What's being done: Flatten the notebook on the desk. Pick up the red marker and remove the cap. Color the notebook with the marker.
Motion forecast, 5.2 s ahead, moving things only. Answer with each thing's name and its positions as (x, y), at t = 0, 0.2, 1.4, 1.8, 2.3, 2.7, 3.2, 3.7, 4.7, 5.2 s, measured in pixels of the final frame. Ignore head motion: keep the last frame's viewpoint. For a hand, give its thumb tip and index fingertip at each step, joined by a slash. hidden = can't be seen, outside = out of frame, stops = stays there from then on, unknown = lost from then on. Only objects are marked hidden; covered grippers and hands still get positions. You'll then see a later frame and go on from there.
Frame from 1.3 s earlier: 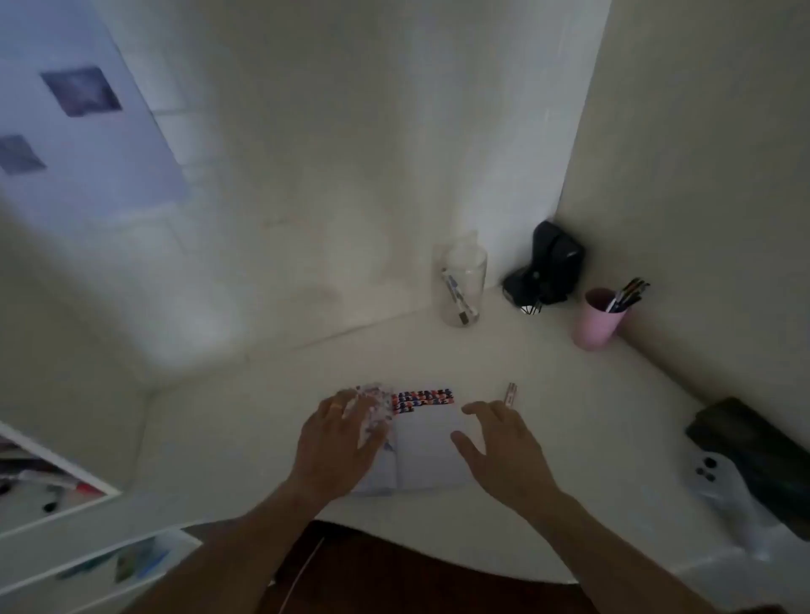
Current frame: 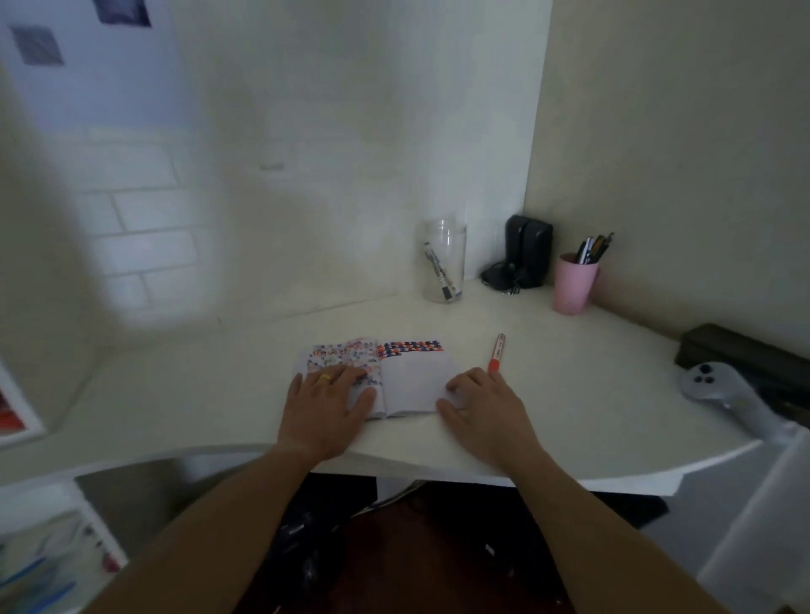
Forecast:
red whiteboard marker: (497, 353) (497, 353) (497, 353) (459, 324) (428, 321) (432, 314) (467, 303) (443, 334) stops
red marker cap: (494, 367) (494, 367) (494, 367) (447, 352) (390, 333) (398, 322) (368, 296) (375, 334) stops
left hand: (369, 390)/(362, 376) (368, 389)/(360, 377) (389, 317)/(386, 314) (391, 337)/(390, 339) (402, 340)/(397, 328) (402, 319)/(387, 332) (368, 296)/(360, 319) (381, 349)/(394, 339) (379, 348)/(379, 344) (381, 349)/(382, 345)
right hand: (443, 399)/(451, 390) (442, 399)/(450, 391) (455, 335)/(479, 328) (451, 329)/(444, 308) (404, 322)/(402, 323) (410, 308)/(404, 318) (448, 296)/(440, 301) (417, 339)/(414, 336) (418, 344)/(415, 345) (419, 344)/(416, 344)

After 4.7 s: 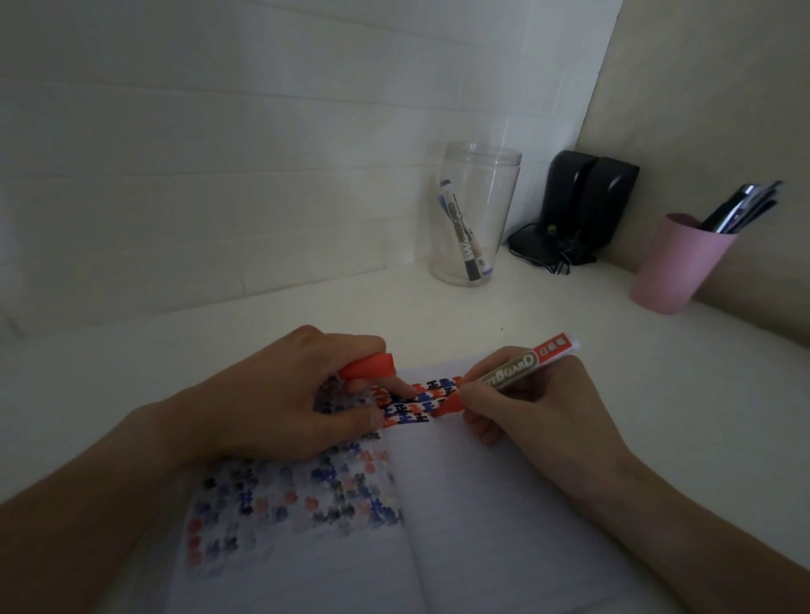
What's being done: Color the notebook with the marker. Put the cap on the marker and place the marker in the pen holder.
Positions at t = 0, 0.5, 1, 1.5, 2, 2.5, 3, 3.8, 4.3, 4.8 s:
red whiteboard marker: (506, 376) (508, 374) (505, 377) (533, 354) (545, 329) (517, 341) (508, 349) (500, 377) (476, 370) (521, 89)
red marker cap: (368, 367) (370, 367) (369, 368) (371, 369) (389, 341) (400, 346) (420, 354) (415, 367) (491, 311) (554, 35)
left hand: (387, 409)/(379, 388) (391, 411)/(387, 390) (392, 410)/(383, 389) (393, 406)/(378, 396) (392, 348)/(393, 336) (408, 354)/(403, 339) (424, 356)/(416, 343) (425, 370)/(425, 344) (396, 339)/(396, 318) (385, 335)/(385, 322)
right hand: (468, 393)/(464, 397) (470, 391)/(467, 396) (468, 395)/(463, 399) (484, 366)/(485, 358) (533, 332)/(519, 322) (516, 348)/(489, 324) (510, 359)/(488, 338) (493, 393)/(484, 365) (485, 355)/(490, 292) (548, 80)/(571, 12)

